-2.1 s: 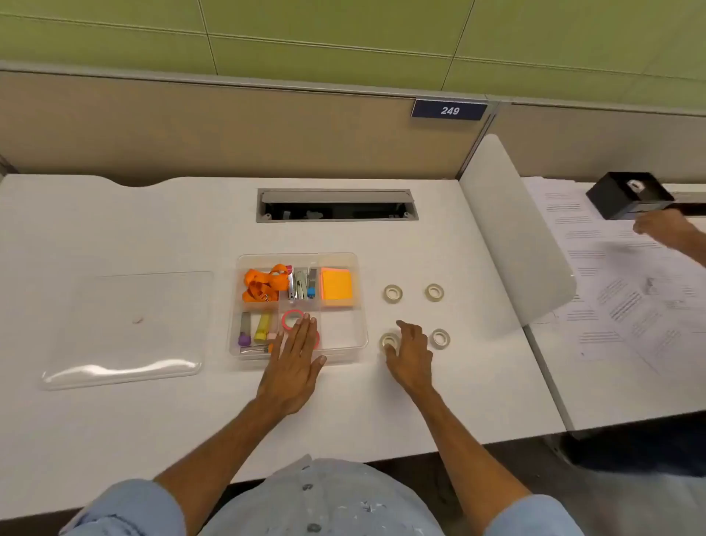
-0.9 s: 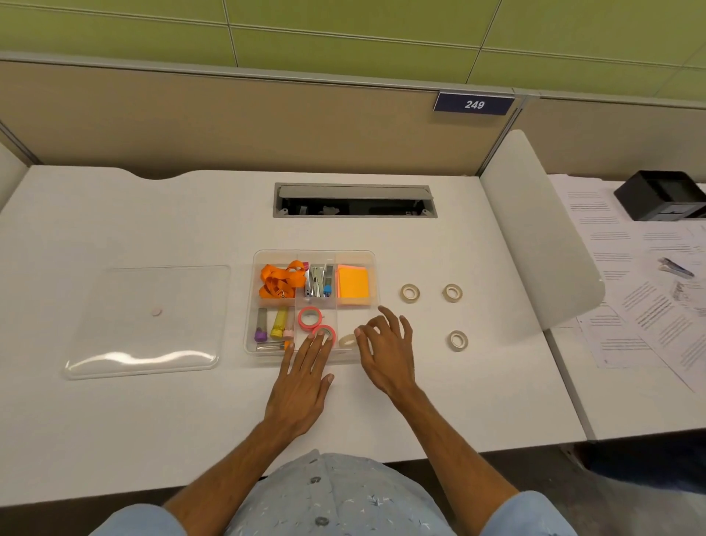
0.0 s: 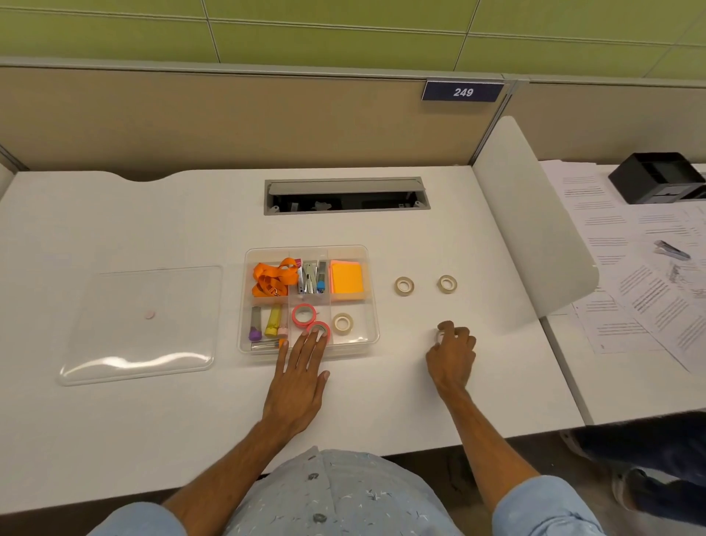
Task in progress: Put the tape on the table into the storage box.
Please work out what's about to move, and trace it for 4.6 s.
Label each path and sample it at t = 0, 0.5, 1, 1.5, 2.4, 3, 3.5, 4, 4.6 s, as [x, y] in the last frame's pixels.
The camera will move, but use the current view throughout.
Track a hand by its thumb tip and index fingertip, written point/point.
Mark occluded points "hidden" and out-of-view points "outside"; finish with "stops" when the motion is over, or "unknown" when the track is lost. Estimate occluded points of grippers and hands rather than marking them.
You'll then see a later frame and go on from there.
small beige tape roll: [441, 336] [371, 325] [358, 322] stops
small beige tape roll: [404, 285] [404, 285] [404, 285] [401, 295] [362, 323] [360, 333] stops
small beige tape roll: [447, 284] [447, 284] [447, 284] [447, 284] [447, 284] [447, 284] [440, 297] [404, 317] [359, 323]
right hand: [441, 349]/[443, 331] [366, 332]/[370, 314] [392, 307]/[391, 295] [403, 309]/[405, 293] [354, 331]/[363, 312] [424, 311]/[436, 288] [440, 317]/[442, 301] [399, 322]/[407, 308] [362, 323]/[365, 311]

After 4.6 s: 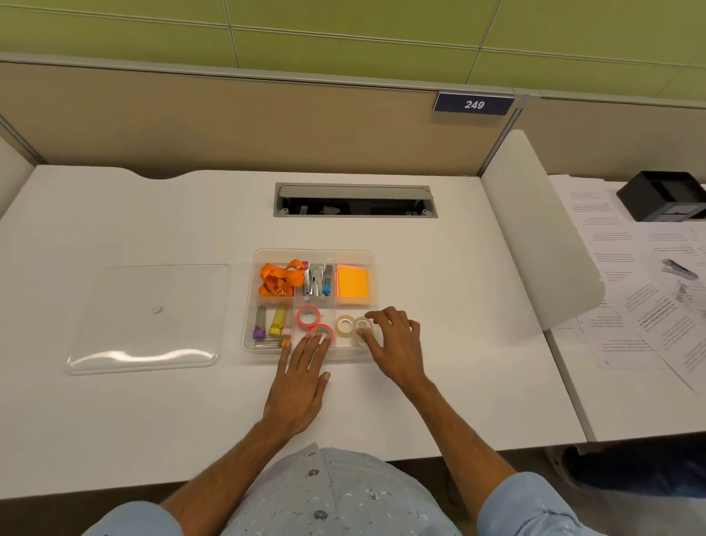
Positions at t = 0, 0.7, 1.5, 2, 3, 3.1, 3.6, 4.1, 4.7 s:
small beige tape roll: [363, 326] hidden hidden hidden hidden [353, 317] [344, 312] stops
right hand: [366, 326]/[370, 315] [346, 336]/[340, 325] [347, 327]/[349, 304] [365, 328]/[362, 316] [350, 308]/[359, 307] [345, 315]/[357, 309] [342, 316]/[355, 308] [344, 314]/[353, 305] [375, 318]/[367, 295]

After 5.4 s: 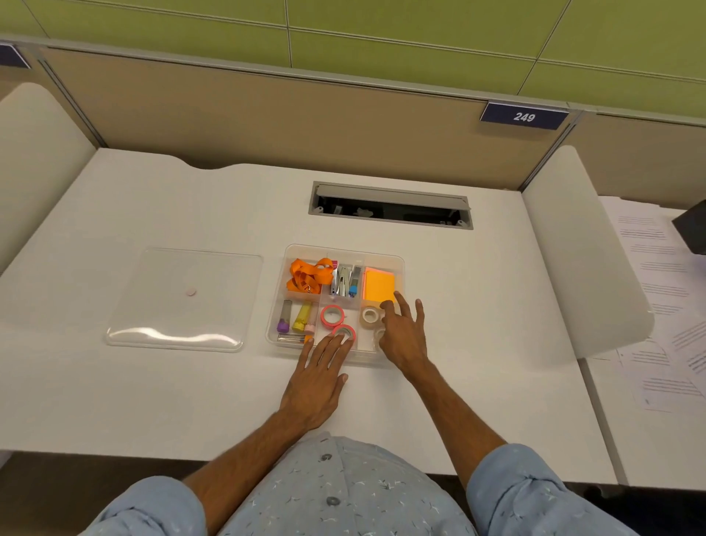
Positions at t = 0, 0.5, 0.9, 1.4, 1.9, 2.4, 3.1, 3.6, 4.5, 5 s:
small beige tape roll: [384, 343] [384, 343] [367, 341] [368, 341] [368, 341] [368, 341] [368, 341] [368, 341] hidden hidden
right hand: [384, 330]/[384, 302] [389, 338]/[388, 332] [374, 331]/[378, 329] [385, 334]/[385, 319] [382, 341]/[386, 321] [379, 344]/[379, 323] [387, 334]/[390, 334] [386, 325]/[390, 323] [373, 332]/[376, 335] [375, 334]/[378, 341]

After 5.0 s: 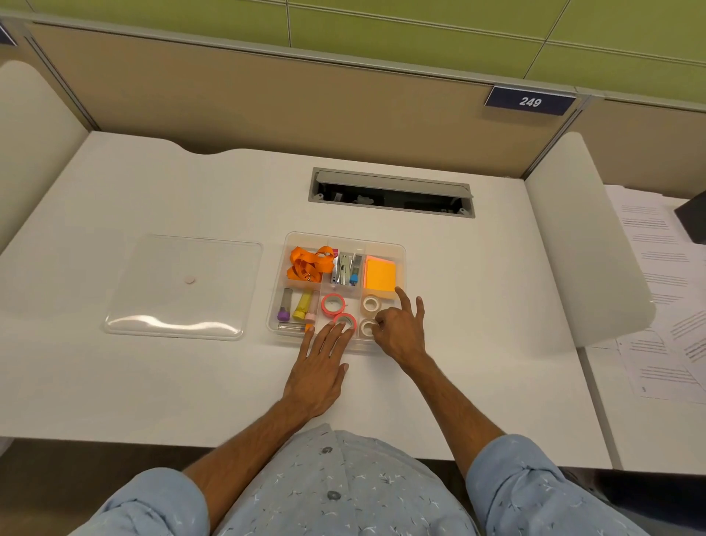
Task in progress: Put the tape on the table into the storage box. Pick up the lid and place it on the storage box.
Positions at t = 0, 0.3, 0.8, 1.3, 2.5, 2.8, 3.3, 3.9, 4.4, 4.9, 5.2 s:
clear plastic lid: [188, 285] [188, 285] [188, 285] [188, 285] [172, 271] [211, 253] [315, 261] [342, 285] stops
left hand: [349, 362]/[348, 327] [348, 360]/[346, 326] [260, 338]/[252, 307] [185, 354]/[177, 323] [138, 234]/[140, 201] [153, 229]/[114, 198] [237, 266]/[236, 244] [272, 292]/[278, 270] [273, 281]/[274, 266] [274, 283]/[274, 269] [285, 291]/[274, 268]
right hand: [376, 322]/[380, 329] [379, 315]/[383, 322] [289, 306]/[285, 291] [222, 338]/[223, 324] [249, 261]/[240, 261] [289, 254]/[282, 255] [381, 267]/[380, 258] [410, 295]/[413, 282] [409, 293]/[410, 283] [409, 291]/[412, 277] [408, 290]/[411, 276]

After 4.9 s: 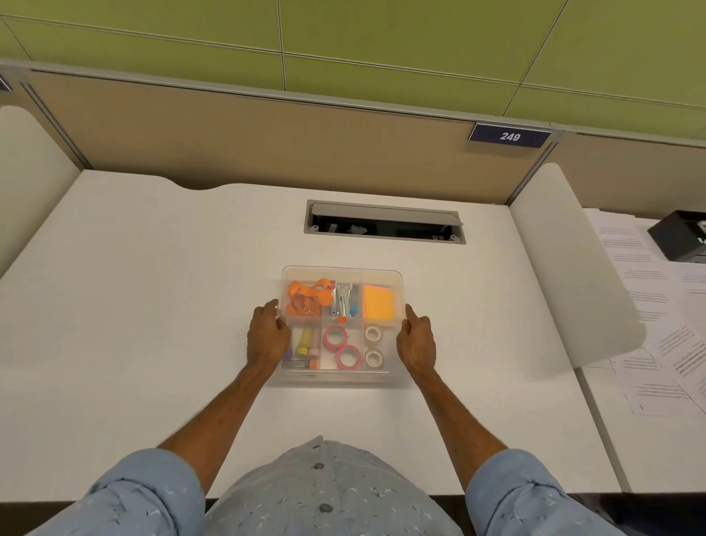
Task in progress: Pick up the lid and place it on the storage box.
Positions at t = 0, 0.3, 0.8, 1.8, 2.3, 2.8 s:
left hand: [276, 319]/[274, 304] [287, 326]/[275, 303] [306, 328]/[291, 302] [318, 307]/[301, 288] [327, 281]/[313, 262] [331, 282]/[314, 265]
right hand: [411, 321]/[412, 306] [410, 320]/[411, 306] [378, 325]/[392, 301] [386, 300]/[400, 280] [363, 287]/[375, 261] [358, 289]/[375, 264]

